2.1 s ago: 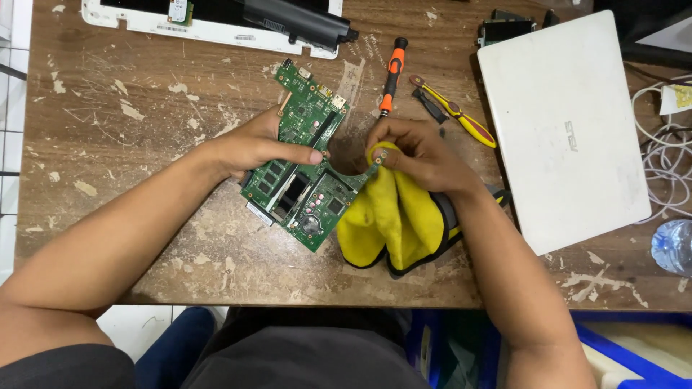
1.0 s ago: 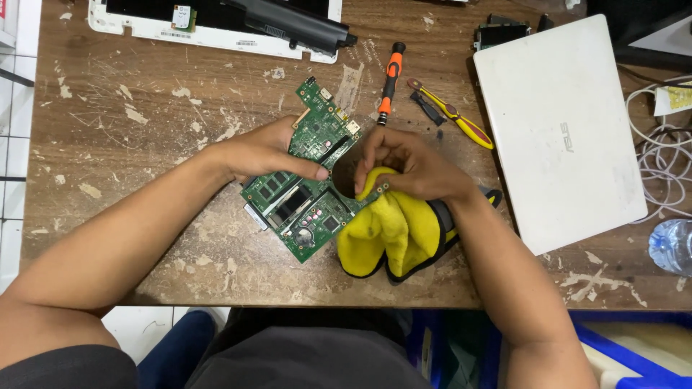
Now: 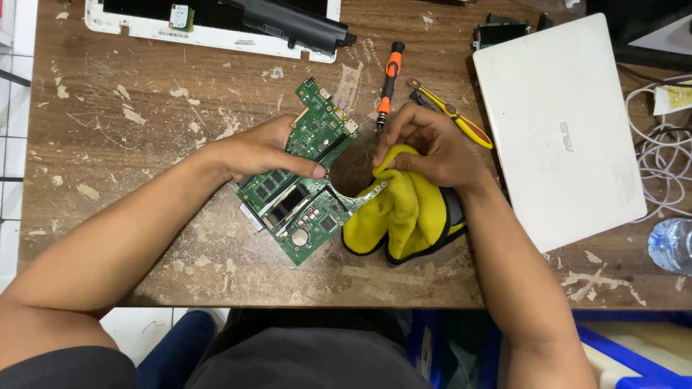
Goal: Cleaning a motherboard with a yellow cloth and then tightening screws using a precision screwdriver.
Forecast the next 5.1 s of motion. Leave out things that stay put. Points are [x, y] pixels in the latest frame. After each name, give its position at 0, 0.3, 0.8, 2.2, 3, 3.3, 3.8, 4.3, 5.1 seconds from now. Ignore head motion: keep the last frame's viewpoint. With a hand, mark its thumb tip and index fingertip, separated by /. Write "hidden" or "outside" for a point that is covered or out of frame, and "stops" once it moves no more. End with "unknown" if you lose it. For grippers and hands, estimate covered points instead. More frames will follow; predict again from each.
green laptop motherboard: [301, 178] [302, 177] [304, 176] [308, 157] stops
left hand: [311, 159]/[320, 131] [311, 158]/[318, 131] [310, 156]/[316, 130] [312, 154]/[312, 130] [309, 153]/[308, 130] [309, 152]/[307, 130] [308, 153]/[305, 131] stops
right hand: [386, 167]/[389, 142] [389, 170]/[388, 138] [386, 165]/[385, 137] [376, 176]/[387, 167] [380, 163]/[394, 156] [382, 175]/[398, 166] [389, 146]/[405, 142] [389, 151]/[408, 145] [382, 166]/[374, 147]

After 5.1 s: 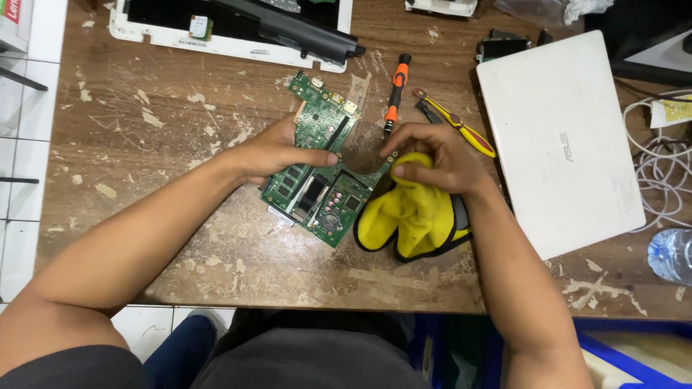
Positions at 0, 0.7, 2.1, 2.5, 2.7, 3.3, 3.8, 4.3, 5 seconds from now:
yellow cloth with gray trim: [415, 212] [443, 225] [475, 229] [468, 224] [456, 220] stops
black plastic pry tool: [428, 112] [428, 112] [428, 112] [428, 112] [428, 112] [424, 124] [438, 98] [435, 102] [434, 91]
left hand: [321, 155]/[312, 135] [337, 153]/[319, 130] [341, 152]/[323, 110] [344, 149]/[327, 124] [335, 147]/[326, 126] [341, 149]/[332, 127] [339, 152]/[340, 127] [339, 151]/[338, 126] [337, 149]/[337, 134]
right hand: [392, 171]/[384, 154] [410, 186]/[409, 179] [467, 198]/[461, 179] [459, 167]/[458, 133] [454, 157]/[452, 122] [438, 141]/[442, 132] [453, 113]/[455, 112] [457, 134]/[444, 121] [440, 126]/[423, 105]

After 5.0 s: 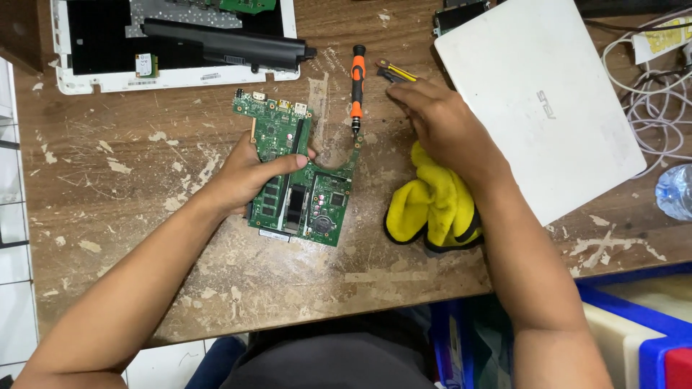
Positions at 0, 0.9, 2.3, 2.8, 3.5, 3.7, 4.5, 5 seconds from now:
green laptop motherboard: [295, 170] [293, 171] [294, 172] [294, 172] [296, 170] [296, 171] [299, 173] [308, 179]
yellow cloth with gray trim: [438, 203] [438, 203] [438, 203] [449, 212] [544, 109] [550, 107] [544, 111] [544, 111]
small yellow and red brush: [402, 73] [402, 73] [402, 73] [402, 73] [402, 73] [402, 73] [411, 81] [338, 113]
left hand: [304, 160]/[303, 143] [304, 161]/[304, 148] [306, 158]/[303, 142] [306, 159]/[304, 142] [304, 159]/[308, 146] [305, 158]/[309, 146] [296, 151]/[277, 133] [295, 158]/[297, 142]
right hand: [407, 113]/[384, 95] [418, 113]/[415, 87] [394, 164]/[383, 149] [425, 166]/[414, 157] [641, 34]/[654, 42] [655, 51]/[662, 80] [419, 93]/[413, 72] [385, 111]/[371, 111]

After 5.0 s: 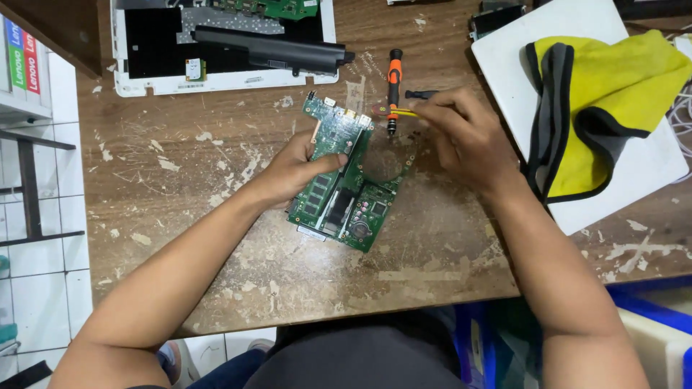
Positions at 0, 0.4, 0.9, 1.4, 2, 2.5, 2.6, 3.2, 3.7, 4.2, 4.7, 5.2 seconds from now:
green laptop motherboard: [344, 178] [337, 189] [328, 200] [321, 198] [323, 199] stops
small yellow and red brush: [409, 113] [399, 138] [388, 157] [374, 137] [383, 151] [382, 154] [372, 162] [383, 146] [382, 154] [366, 160] [361, 162] [354, 170]
left hand: [333, 158]/[333, 142] [349, 172]/[363, 147] [350, 178]/[364, 168] [346, 178]/[359, 169] [339, 174]/[352, 160] [341, 178]/[357, 162] [347, 181]/[364, 166] [335, 165]/[351, 149] [329, 161]/[337, 145] [330, 148]/[342, 145] [349, 154]/[351, 158] [343, 152]/[344, 155]
right hand: [425, 112]/[412, 112] [405, 135]/[408, 138] [393, 151]/[400, 154] [381, 138]/[389, 138] [385, 152]/[398, 154] [385, 153]/[397, 155] [378, 158]/[391, 161] [390, 145]/[398, 146] [391, 154]/[395, 150] [384, 160]/[382, 162] [377, 160]/[376, 165] [371, 168]/[370, 173]

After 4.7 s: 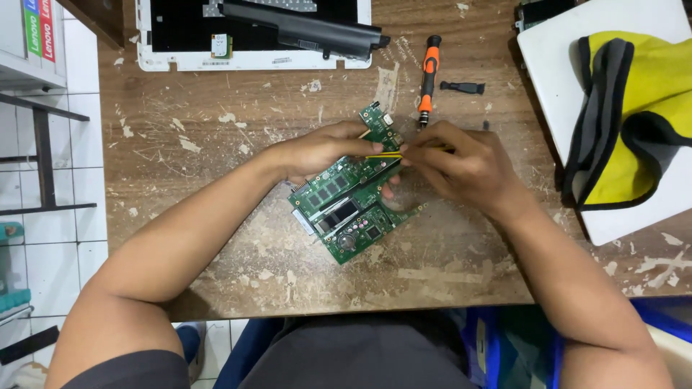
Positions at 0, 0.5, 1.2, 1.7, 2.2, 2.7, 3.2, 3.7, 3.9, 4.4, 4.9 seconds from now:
small yellow and red brush: [391, 156] [385, 163] [389, 154] [399, 152] [397, 155] [399, 157] [392, 161] [386, 170] [387, 172] [387, 171] [389, 159]
left hand: [380, 146]/[379, 150] [374, 144]/[372, 146] [379, 136]/[383, 141] [389, 130]/[397, 142] [390, 131]/[401, 143] [383, 127]/[393, 139] [380, 129]/[385, 139] [379, 132]/[378, 142] [380, 135]/[375, 141] [374, 132]/[368, 135] [372, 135]/[367, 141]
right hand: [409, 154]/[408, 159] [402, 163]/[401, 168] [407, 152]/[409, 160] [416, 156]/[420, 161] [414, 156]/[418, 162] [415, 161]/[421, 166] [407, 161]/[413, 167] [400, 168]/[407, 176] [402, 171]/[409, 177] [400, 168]/[409, 173] [395, 161]/[400, 167]

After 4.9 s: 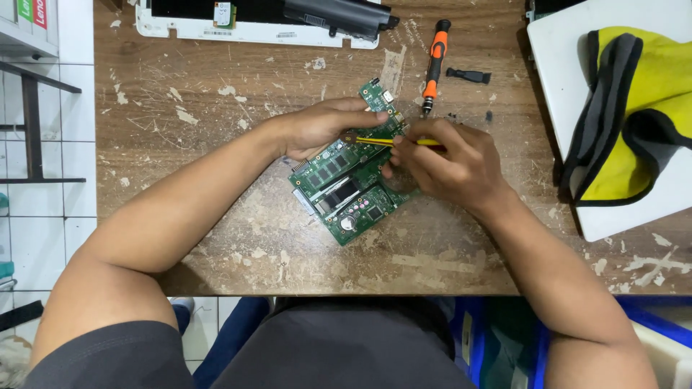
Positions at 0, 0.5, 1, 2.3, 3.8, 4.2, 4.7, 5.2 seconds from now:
small yellow and red brush: [391, 142] [391, 148] [409, 146] [389, 144] [452, 130] [450, 153] [450, 153] hidden
black plastic pry tool: [468, 76] [468, 76] [468, 76] [468, 76] [468, 76] [468, 76] [466, 85] [430, 116]
left hand: [375, 116]/[369, 124] [370, 114]/[367, 124] [380, 117]/[385, 124] [379, 113]/[377, 124] [386, 120]/[393, 134] [387, 120]/[398, 131] [389, 120]/[407, 136] [383, 103]/[388, 111]
right hand: [397, 143]/[401, 150] [395, 151]/[403, 155] [416, 147]/[430, 153] [401, 145]/[403, 152] [452, 135]/[452, 133] [447, 106]/[454, 96] [463, 86]/[471, 80] [416, 115]/[417, 109]

